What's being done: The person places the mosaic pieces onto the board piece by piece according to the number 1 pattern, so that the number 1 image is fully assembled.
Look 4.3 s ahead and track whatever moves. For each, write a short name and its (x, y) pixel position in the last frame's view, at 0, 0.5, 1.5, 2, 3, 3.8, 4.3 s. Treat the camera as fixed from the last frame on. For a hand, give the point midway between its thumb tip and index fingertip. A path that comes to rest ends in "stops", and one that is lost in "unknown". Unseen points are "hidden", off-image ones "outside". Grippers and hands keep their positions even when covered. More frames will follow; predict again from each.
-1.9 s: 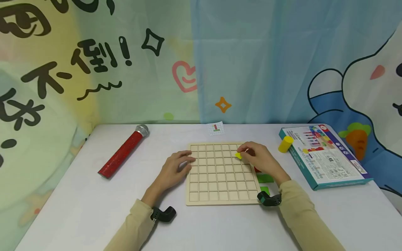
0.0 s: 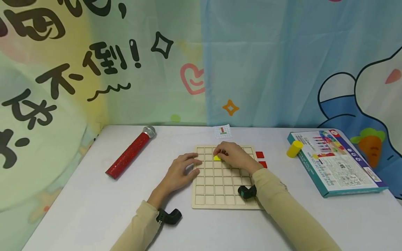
red square mosaic piece: (259, 155) (259, 155) hidden hidden (260, 154) (257, 151) (250, 152)
right hand: (220, 154) (220, 155) (239, 149) (253, 149) (264, 153) (261, 152) (255, 152)

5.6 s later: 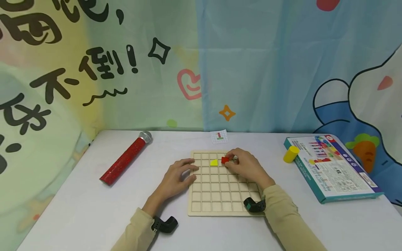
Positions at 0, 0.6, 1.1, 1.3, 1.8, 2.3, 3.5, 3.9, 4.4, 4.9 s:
right hand: (229, 159) (226, 161) (226, 161) (226, 161) (235, 158) (248, 158) (262, 167) (262, 166) (263, 163) (256, 161)

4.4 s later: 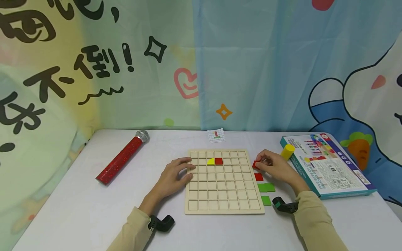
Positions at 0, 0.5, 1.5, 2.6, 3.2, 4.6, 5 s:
red square mosaic piece: (256, 165) (250, 164) (231, 165) (220, 168) stops
right hand: (259, 162) (253, 160) (236, 161) (225, 164) (224, 165) (238, 159) (249, 162)

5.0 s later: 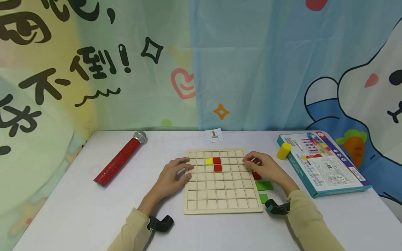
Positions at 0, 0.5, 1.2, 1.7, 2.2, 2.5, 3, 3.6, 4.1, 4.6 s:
red square mosaic piece: (257, 176) (257, 176) (257, 171) (257, 168) (248, 167) (244, 170) (235, 170) (226, 173) (220, 174) (219, 175)
right hand: (247, 161) (257, 169) (262, 171) (262, 167) (253, 168) (248, 170) (240, 171) (233, 173) (227, 173) (226, 174)

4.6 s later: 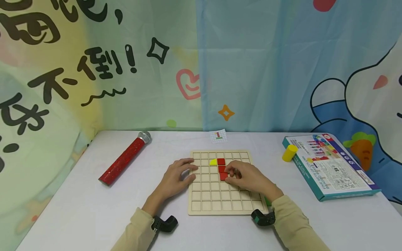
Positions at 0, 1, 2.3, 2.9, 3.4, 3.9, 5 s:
green square mosaic piece: (268, 202) (268, 202) (268, 202) (269, 200) (270, 199) (269, 188) (246, 184)
right hand: (230, 176) (230, 176) (262, 184) (270, 197) (272, 198) (272, 190) (247, 183)

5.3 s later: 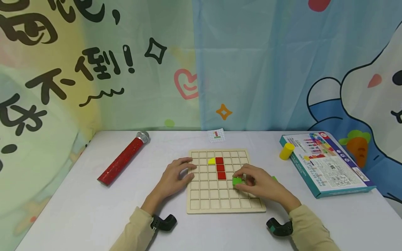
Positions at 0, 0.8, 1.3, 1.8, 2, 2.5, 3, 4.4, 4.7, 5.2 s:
green square mosaic piece: (237, 181) (223, 180) (215, 183) stops
green square mosaic piece: (262, 183) (262, 183) (262, 183) (262, 183) (262, 183) (262, 183) (262, 183) (261, 173) (259, 171) (252, 173)
right hand: (238, 181) (225, 180) (218, 183) (216, 184) (216, 183) (216, 182) (223, 178) (263, 172) (261, 172) (253, 172)

